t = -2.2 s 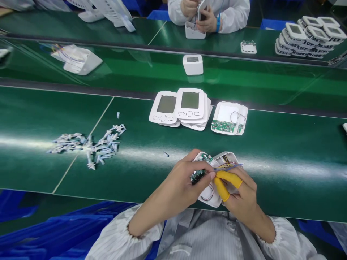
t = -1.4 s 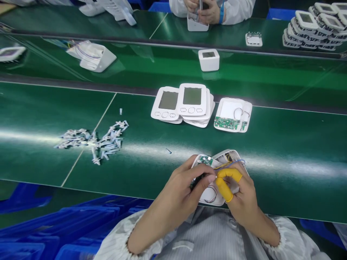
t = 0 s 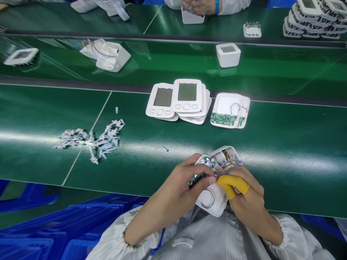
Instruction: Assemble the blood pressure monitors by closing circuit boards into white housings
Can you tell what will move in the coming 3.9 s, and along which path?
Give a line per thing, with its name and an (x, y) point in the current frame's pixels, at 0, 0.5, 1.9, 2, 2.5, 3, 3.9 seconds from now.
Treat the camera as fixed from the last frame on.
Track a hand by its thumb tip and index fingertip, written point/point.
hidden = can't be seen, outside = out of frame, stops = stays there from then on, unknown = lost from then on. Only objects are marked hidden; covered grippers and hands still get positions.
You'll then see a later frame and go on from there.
left hand: (215, 176)/(216, 184) (214, 176)/(216, 184) (204, 172)/(205, 152) (205, 172)/(206, 153) (207, 171)/(209, 152) (204, 172)/(206, 152) (205, 170)/(208, 155)
right hand: (228, 180)/(219, 183) (224, 181)/(217, 183) (218, 180)/(214, 182) (218, 180)/(215, 183) (218, 179)/(216, 184) (217, 179)/(214, 183) (215, 179)/(213, 183)

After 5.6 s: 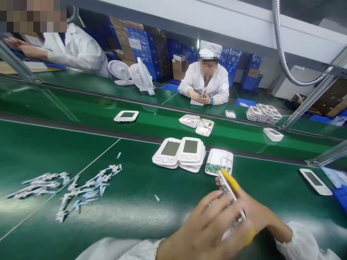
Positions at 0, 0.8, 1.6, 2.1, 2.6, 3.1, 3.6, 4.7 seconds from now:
white display panel with circuit board: (232, 196) (234, 212) (235, 208) (232, 205) (221, 211) (221, 209) (224, 208) (226, 207)
white housing with wires: hidden (217, 203) (217, 211) (217, 212) (208, 211) (213, 211) (213, 207) (217, 210)
left hand: (233, 231)/(245, 222) (234, 231)/(235, 196) (226, 209)/(230, 212) (217, 204)/(224, 211) (206, 200)/(210, 200) (205, 243)/(207, 203) (211, 239)/(213, 193) (215, 233)/(217, 206)
right hand: (233, 249)/(220, 178) outside/(232, 179) (229, 256)/(226, 177) (224, 250)/(223, 177) (221, 242)/(211, 192) (220, 243)/(213, 189) (223, 238)/(216, 189) (222, 243)/(218, 186)

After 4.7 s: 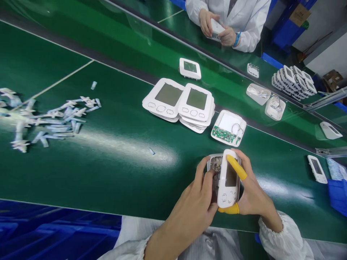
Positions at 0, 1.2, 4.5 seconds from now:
white housing with wires: (275, 108) (275, 108) (280, 158)
left hand: (211, 196)/(218, 175) (214, 185)/(222, 187) unknown
right hand: (217, 206)/(225, 157) (221, 203)/(225, 159) (281, 170)/(290, 154)

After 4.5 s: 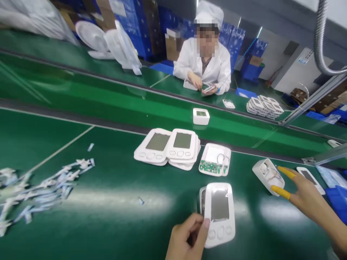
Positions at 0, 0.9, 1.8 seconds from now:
white housing with wires: (269, 176) (261, 175) (261, 175)
right hand: (273, 188)/(277, 170) (217, 243)/(210, 195) (211, 243)/(202, 201)

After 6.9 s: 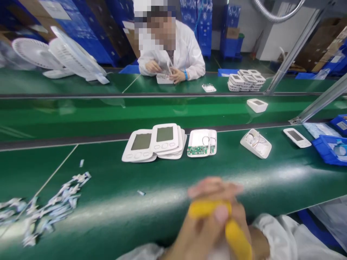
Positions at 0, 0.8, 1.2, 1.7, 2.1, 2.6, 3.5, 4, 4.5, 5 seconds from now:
white display panel with circuit board: hidden (210, 213) (200, 210) (194, 198) (203, 190) (213, 180) (228, 107) stops
white housing with wires: (221, 242) (202, 216) (191, 197) (202, 185) (208, 175) (198, 173) (227, 113) stops
white housing with wires: (256, 144) (256, 144) (256, 144) (256, 144) (256, 144) (256, 144) (256, 144) (242, 153) (238, 157) (226, 183)
white display panel with circuit board: (297, 137) (297, 137) (297, 137) (297, 137) (297, 137) (297, 137) (297, 137) (297, 137) (294, 133) (280, 139)

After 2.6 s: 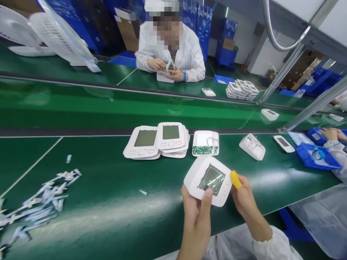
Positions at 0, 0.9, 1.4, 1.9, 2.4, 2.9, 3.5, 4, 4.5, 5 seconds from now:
white display panel with circuit board: (210, 181) (226, 112) stops
white housing with wires: (196, 173) (225, 118) stops
white housing with wires: (252, 147) (252, 147) (239, 156) (235, 159) (221, 185) (220, 186) (222, 184) (221, 182) (219, 181) (218, 181)
white display panel with circuit board: (284, 144) (284, 144) (284, 144) (281, 140) (272, 144) (260, 163) (232, 207) (232, 190) (234, 186) (234, 183)
right hand: (229, 174)/(223, 184) (240, 129)/(248, 117) (245, 165)/(252, 147) (276, 142)/(281, 138) (272, 145)/(266, 141) unknown

